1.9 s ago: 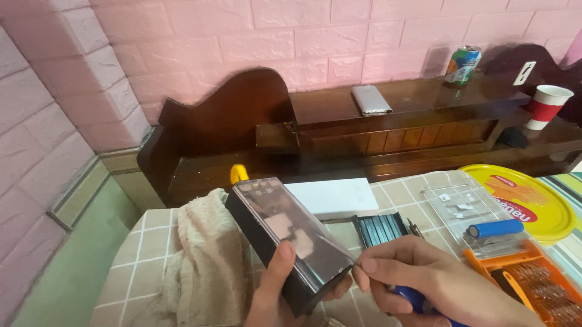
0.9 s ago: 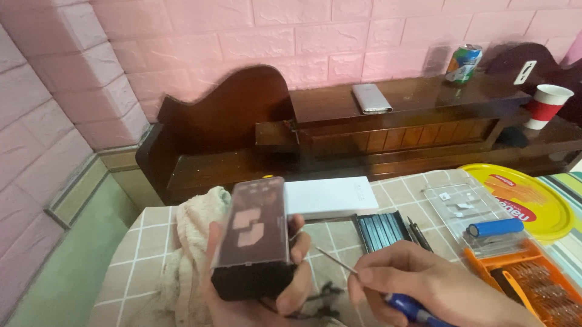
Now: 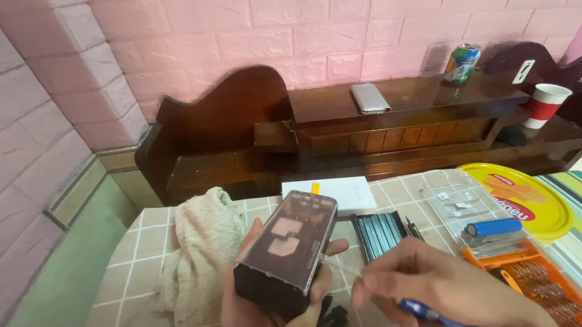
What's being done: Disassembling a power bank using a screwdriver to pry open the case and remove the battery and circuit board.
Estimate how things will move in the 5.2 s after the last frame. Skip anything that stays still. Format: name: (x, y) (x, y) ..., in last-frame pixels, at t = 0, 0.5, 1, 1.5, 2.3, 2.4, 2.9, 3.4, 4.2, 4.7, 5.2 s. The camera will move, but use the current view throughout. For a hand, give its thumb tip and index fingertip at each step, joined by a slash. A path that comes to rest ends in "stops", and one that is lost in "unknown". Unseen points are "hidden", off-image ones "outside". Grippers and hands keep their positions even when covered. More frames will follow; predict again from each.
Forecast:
blue-handled screwdriver: (407, 305) (389, 317) (395, 322) outside (319, 285) (318, 285) (320, 281) (328, 282) (376, 263) (386, 276) (383, 275)
black power bank case with yellow strap: (286, 251) (282, 246) (286, 246) (287, 247) (269, 238) (268, 238) (266, 237) (266, 239) (291, 254) (294, 249) (296, 251)
clear plastic power bank cover: (290, 238) (285, 232) (288, 232) (291, 235) (272, 222) (272, 221) (269, 221) (270, 223) (302, 230) (310, 237) (308, 232)
black circuit board with cables: (288, 240) (283, 234) (286, 234) (289, 236) (270, 225) (270, 224) (268, 224) (268, 224) hidden hidden hidden
left hand: (257, 219)/(322, 212) (249, 224)/(335, 232) (250, 221)/(340, 234) (259, 219)/(338, 227) (238, 218)/(306, 204) (238, 220)/(304, 202) (233, 218)/(305, 202) (232, 219)/(312, 227) (285, 219)/(337, 266) (304, 234)/(339, 234) (310, 223)/(341, 254)
right hand: (357, 265)/(351, 296) (344, 285)/(339, 304) (341, 290)/(331, 319) (343, 303)/outside (325, 290)/(327, 326) (324, 293)/(325, 326) (327, 290)/(327, 324) (332, 287)/(334, 326) (333, 275)/(327, 247) (336, 301)/(324, 236) (345, 286)/(323, 241)

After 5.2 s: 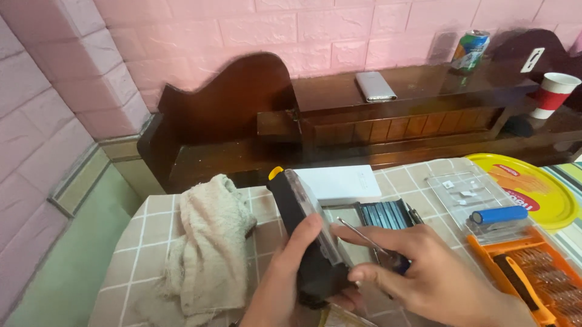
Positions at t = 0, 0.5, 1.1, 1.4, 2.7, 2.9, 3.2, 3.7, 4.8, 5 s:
blue-handled screwdriver: (391, 260) (357, 254) hidden hidden (511, 175) (494, 140) (346, 229) (356, 211) (387, 287) (388, 287)
black power bank case with yellow strap: (304, 236) (301, 235) (299, 236) (292, 230) hidden hidden hidden (295, 227) (312, 235) (314, 232)
clear plastic power bank cover: (316, 218) (309, 211) (316, 224) (332, 196) (444, 202) (442, 223) stops
black circuit board with cables: hidden hidden hidden (298, 219) hidden hidden hidden (301, 214) (320, 224) (323, 222)
left hand: (318, 209)/(348, 240) (305, 209)/(336, 244) (320, 231)/(306, 223) (310, 230)/(288, 220) unknown
right hand: (353, 270)/(330, 227) (348, 266)/(327, 224) (358, 268)/(334, 222) (363, 235)/(351, 201) (467, 178)/(495, 190) (442, 167)/(456, 169) (305, 226)/(305, 209) (301, 226)/(307, 223) (317, 236)/(339, 247) (322, 233)/(345, 244)

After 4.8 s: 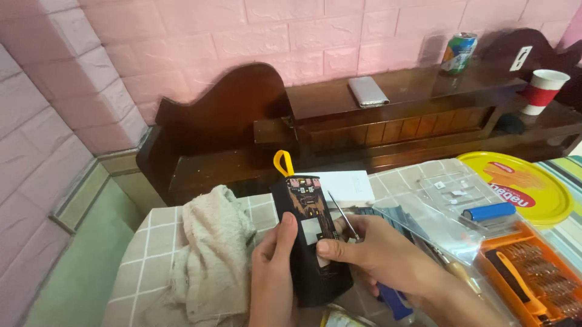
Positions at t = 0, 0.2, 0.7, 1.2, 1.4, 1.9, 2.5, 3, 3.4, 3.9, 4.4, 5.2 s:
blue-handled screwdriver: (382, 286) (384, 287) (386, 284) (389, 265) (396, 274) (408, 295) (391, 253) (397, 272) (408, 261) (425, 280) (418, 280) (407, 254)
black power bank case with yellow strap: (309, 240) (311, 237) (317, 233) (333, 233) (330, 236) (319, 231) (324, 206) (310, 217) (314, 205) (324, 214) (317, 210) (338, 230)
black circuit board with cables: (316, 229) (319, 227) (307, 235) (315, 224) (309, 216) (297, 211) (322, 202) (317, 210) (315, 202) (324, 213) (318, 207) (352, 227)
left hand: (291, 214)/(315, 220) (314, 225)/(322, 224) (288, 219)/(310, 214) (323, 230)/(315, 204) (323, 230)/(309, 203) (311, 219)/(301, 203) (310, 227)/(318, 212) (311, 234)/(309, 223) (314, 239)/(305, 222) (308, 244)/(321, 220) (305, 239)/(310, 213) (331, 254)/(329, 242)
right hand: (314, 240)/(336, 250) (318, 238)/(342, 247) (326, 231)/(328, 249) (337, 227)/(331, 233) (335, 228)/(344, 250) (328, 273)/(348, 273) (351, 212)/(343, 229) (345, 215)/(342, 210) (350, 221)/(337, 220) (386, 239)/(346, 247) (357, 251)/(347, 239) (361, 206)/(354, 218)

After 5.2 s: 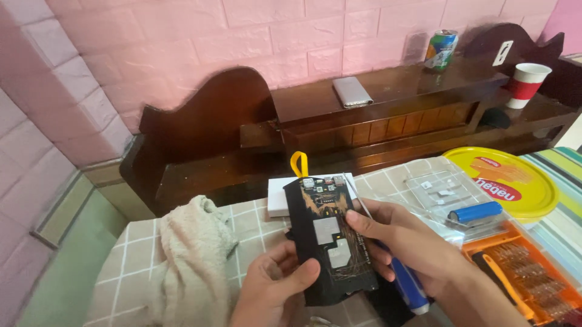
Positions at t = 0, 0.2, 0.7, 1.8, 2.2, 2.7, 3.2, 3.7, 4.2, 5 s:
blue-handled screwdriver: (393, 263) (394, 264) (393, 270) (391, 286) (386, 277) (390, 268) (409, 269) (406, 290) (388, 304) (399, 297)
black power bank case with yellow strap: (323, 241) (324, 247) (333, 271) (335, 279) (318, 282) (308, 277) (286, 275) (290, 271) (288, 263) (281, 231)
black circuit board with cables: (336, 236) (336, 243) (342, 267) (346, 275) (348, 272) (352, 261) (362, 297) (334, 303) (309, 309) (309, 309)
left hand: (316, 266)/(316, 252) (315, 272)/(316, 259) (301, 245)/(308, 236) (299, 250)/(307, 244) (291, 249)/(304, 250) (281, 235)/(302, 246) (254, 237)/(265, 241) (242, 238)/(254, 238) (248, 245)/(263, 231) (277, 241)/(283, 254)
right hand: (344, 215)/(338, 227) (345, 215)/(336, 220) (343, 237)/(334, 234) (324, 235)/(311, 234) (332, 226)/(320, 235) (338, 222)/(327, 223) (428, 296)/(356, 278) (335, 257)/(349, 274) (314, 283)/(309, 275) (317, 259)/(327, 261)

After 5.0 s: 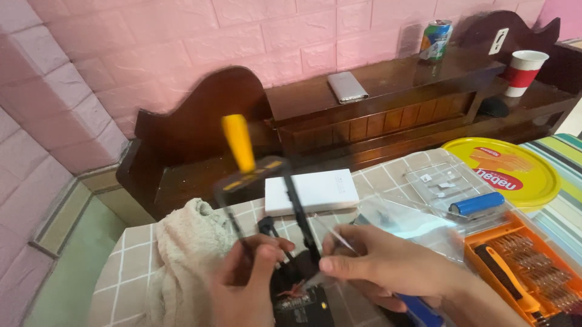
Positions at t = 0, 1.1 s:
blue-handled screwdriver: (400, 295) (382, 181)
black power bank case with yellow strap: (277, 232) (250, 229)
black circuit board with cables: (305, 307) (414, 267)
left hand: (275, 242)/(281, 255) (228, 238)/(261, 246)
right hand: (314, 259)/(326, 260) (403, 204)/(364, 205)

